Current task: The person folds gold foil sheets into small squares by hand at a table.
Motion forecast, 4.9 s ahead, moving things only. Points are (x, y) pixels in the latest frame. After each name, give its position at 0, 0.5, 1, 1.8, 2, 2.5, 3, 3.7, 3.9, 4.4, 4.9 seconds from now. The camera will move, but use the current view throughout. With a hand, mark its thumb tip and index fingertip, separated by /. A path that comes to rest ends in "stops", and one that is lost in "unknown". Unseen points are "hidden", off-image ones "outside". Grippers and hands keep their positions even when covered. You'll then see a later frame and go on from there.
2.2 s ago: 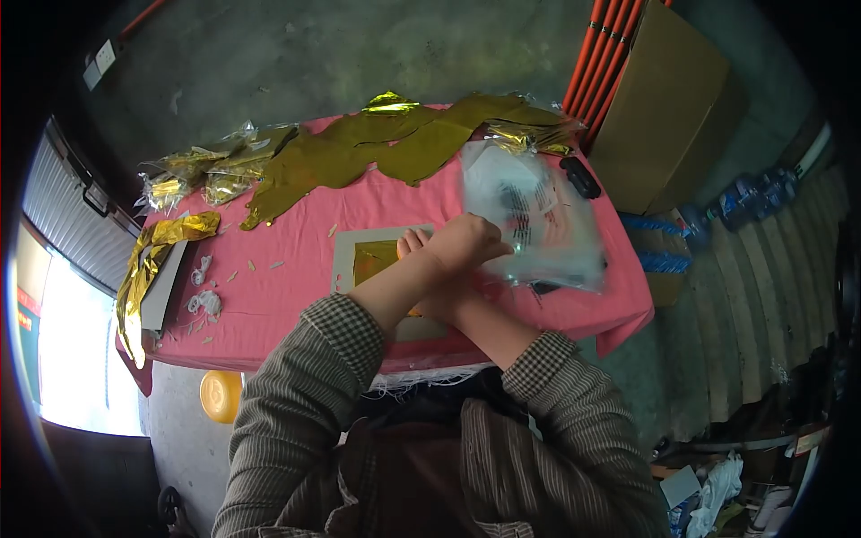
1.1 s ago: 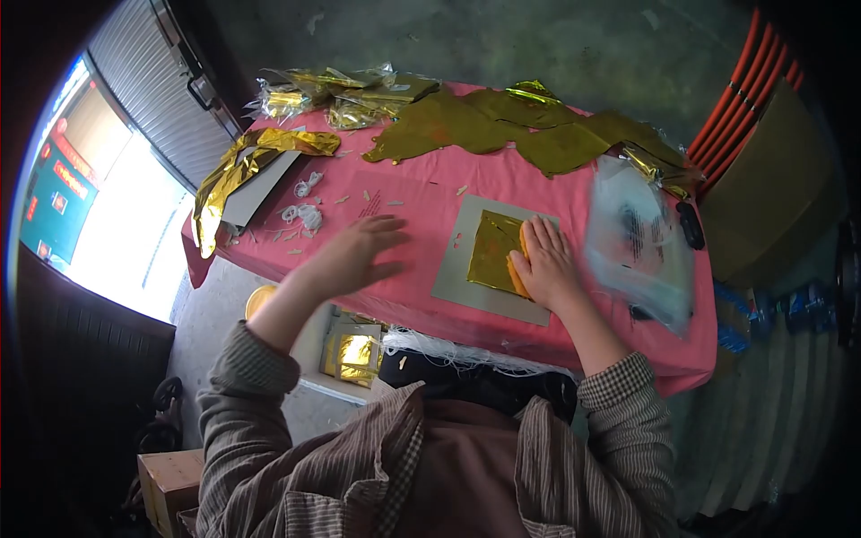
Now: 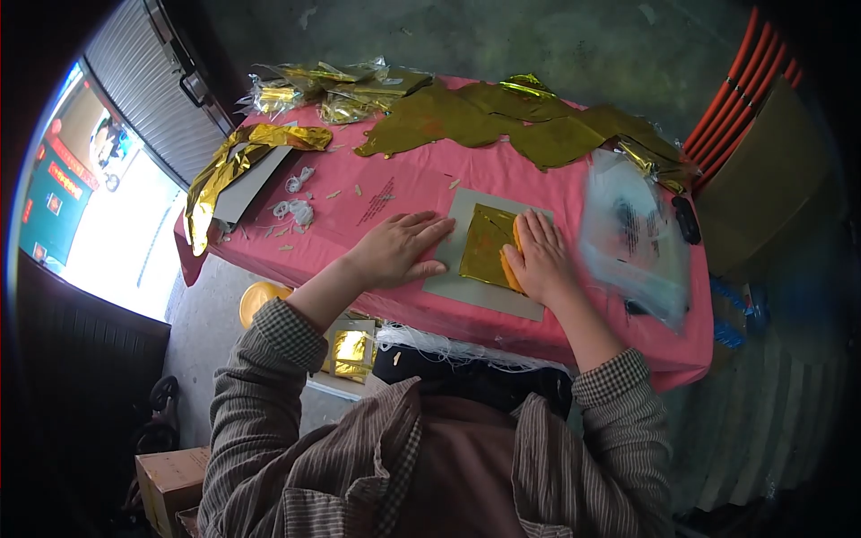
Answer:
clear plastic bag with printed warning: (383, 213) (378, 224) (375, 219) (382, 220) (381, 220) (384, 229) (398, 231) (412, 225) stops
left hand: (442, 271)/(449, 219) (433, 243)/(421, 228) (431, 228)/(419, 221) (442, 232)/(439, 229) (440, 226)/(435, 216) (438, 238)/(434, 226) (450, 250)/(441, 246) (469, 258)/(471, 239) (469, 259)/(479, 238) (473, 258)/(475, 239) (470, 256)/(470, 239)

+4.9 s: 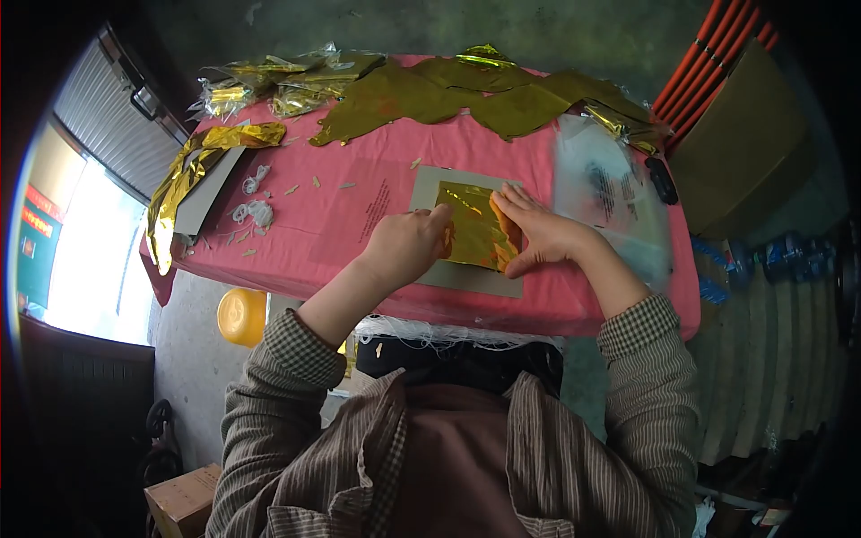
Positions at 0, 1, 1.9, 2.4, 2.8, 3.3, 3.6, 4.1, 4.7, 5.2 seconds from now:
clear plastic bag with printed warning: (377, 215) (366, 221) (373, 223) (378, 229) (375, 227) (381, 227) (387, 228) (385, 224) (422, 217) (424, 218)
folded gold foil sheet: (475, 226) (463, 239) (460, 237) (429, 236) (423, 234) (425, 233) (416, 230) (393, 228) (426, 219) (424, 219)
grey cardboard backing card: (467, 230) (455, 240) (453, 239) (422, 236) (414, 235) (415, 235) (407, 231) (389, 225) (422, 214) (424, 217)
left hand: (439, 237)/(437, 220) (435, 261)/(450, 221) (449, 258)/(423, 207) (451, 262)/(426, 212) (448, 265)/(426, 211) (448, 267)/(427, 211) (452, 263)/(429, 212) (443, 269)/(430, 216) (423, 282)/(442, 236) (447, 310)/(458, 281)

